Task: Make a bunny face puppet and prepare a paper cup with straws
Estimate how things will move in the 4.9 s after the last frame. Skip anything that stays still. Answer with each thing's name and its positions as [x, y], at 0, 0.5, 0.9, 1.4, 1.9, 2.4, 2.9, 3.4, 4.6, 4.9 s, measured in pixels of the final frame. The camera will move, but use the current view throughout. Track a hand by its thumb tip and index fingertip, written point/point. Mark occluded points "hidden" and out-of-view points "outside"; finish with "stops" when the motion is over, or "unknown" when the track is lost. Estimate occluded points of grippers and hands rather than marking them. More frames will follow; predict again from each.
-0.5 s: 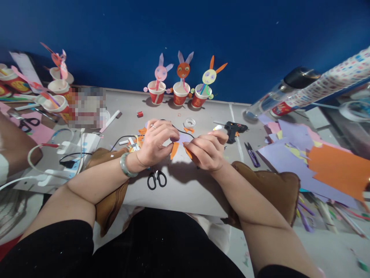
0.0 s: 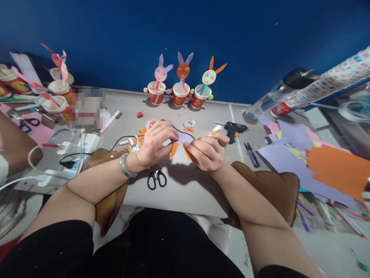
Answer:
purple paper bunny face with orange ears: [183, 140] [183, 140] [183, 140] [183, 141] [184, 141] [183, 143] [180, 139] [181, 141] [181, 147] [180, 147]
left hand: [169, 138]/[175, 142] [169, 138]/[175, 142] [171, 138]/[174, 142] [172, 139]/[175, 143] [176, 140]/[176, 145] [179, 140]/[176, 141] [181, 142]/[178, 136] stops
right hand: [188, 145]/[182, 149] [187, 146]/[182, 147] [188, 146]/[184, 149] [185, 145]/[195, 147] [188, 145]/[185, 147] [186, 141]/[187, 142] [186, 138]/[186, 132] [185, 139]/[184, 142] [183, 141]/[188, 146] [183, 142]/[187, 147]

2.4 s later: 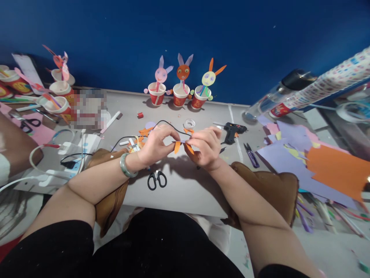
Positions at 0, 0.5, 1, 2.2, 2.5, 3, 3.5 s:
right hand: [186, 142]/[187, 142] [186, 139]/[186, 132] [185, 140]/[184, 142] [183, 141]/[188, 147] stops

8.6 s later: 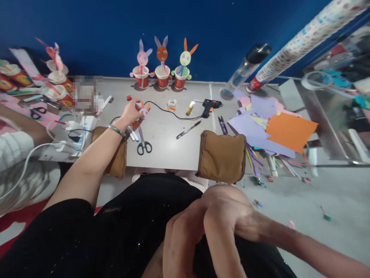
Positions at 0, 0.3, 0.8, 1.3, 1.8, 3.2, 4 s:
pair of white straws: [269, 161] [269, 161] [269, 161] [269, 161] [329, 159] [227, 177] [213, 181]
left hand: [144, 117]/[143, 103] [144, 115]/[142, 100] [146, 112]/[141, 99] [145, 131]/[144, 125] [162, 142]/[163, 140] [215, 176]/[209, 177] [206, 182]/[204, 183]

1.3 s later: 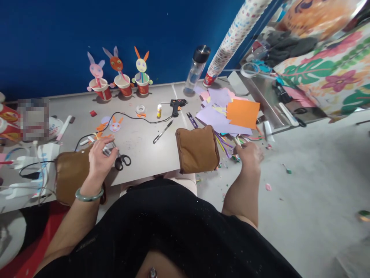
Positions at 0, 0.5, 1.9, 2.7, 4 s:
pair of white straws: [238, 143] [240, 142] [193, 169] [180, 177] [165, 164]
purple thread snips with black blades: [193, 121] [193, 121] [193, 121] [193, 121] [214, 150]
left hand: [116, 146]/[114, 140] [136, 153]/[137, 150] [192, 170]/[188, 173] [185, 179]/[185, 179] [184, 159]/[179, 158]
right hand: [238, 147]/[238, 149] [244, 144]/[243, 144] [212, 173]/[204, 169] [198, 182]/[197, 176] [209, 147]/[207, 153]

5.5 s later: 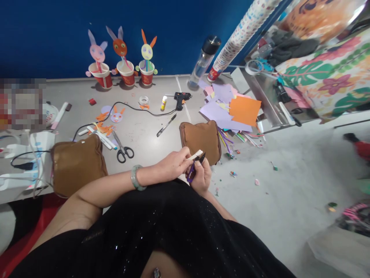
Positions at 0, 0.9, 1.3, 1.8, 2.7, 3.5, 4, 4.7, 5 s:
pair of white straws: [191, 158] [184, 160] [165, 141] [143, 120] [145, 121] [150, 132] [148, 130] [148, 130] [144, 124]
purple thread snips with black blades: [195, 168] [195, 171] [207, 155] [248, 159] [158, 103] [155, 106] [157, 106] [158, 108] [160, 106]
left hand: [194, 160]/[187, 163] [188, 160]/[181, 164] [178, 166]/[179, 171] [150, 121]/[147, 121] [150, 115]/[152, 113] [155, 121]/[157, 126] [154, 116]/[156, 120] [153, 119]/[157, 121] [144, 109]/[149, 111]
right hand: [200, 159]/[196, 164] [195, 161]/[189, 160] [201, 155]/[202, 158] [245, 165]/[243, 162] [147, 106]/[153, 112] [146, 112]/[149, 116] [146, 113]/[149, 114] [149, 111]/[146, 113] [149, 109]/[146, 109]

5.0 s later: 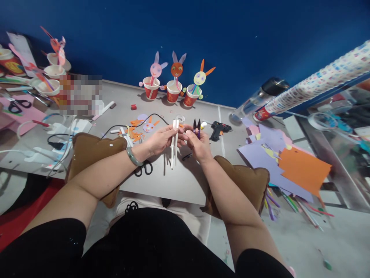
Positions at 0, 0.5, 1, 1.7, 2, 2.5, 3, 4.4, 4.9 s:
pair of white straws: [174, 143] [172, 137] [171, 137] [173, 138] [172, 138] [172, 139] [174, 141] [184, 150] [188, 146]
purple thread snips with black blades: [197, 130] [189, 135] [184, 138] [181, 139] [182, 138] [183, 139] [198, 133] [206, 124] [212, 122]
left hand: [181, 128]/[184, 131] [173, 120]/[174, 123] [173, 121]/[174, 123] [177, 123]/[178, 127] [176, 122]/[176, 126] [176, 124]/[177, 128] [178, 126]/[180, 130] [190, 154]/[192, 156] [188, 158]/[190, 160]
right hand: [186, 130]/[181, 129] [176, 138]/[178, 140] [170, 143]/[175, 141] [170, 142]/[175, 146] [172, 142]/[177, 146] [171, 142]/[178, 148] [184, 132]/[188, 137] [194, 126]/[196, 131] [198, 124]/[200, 128]

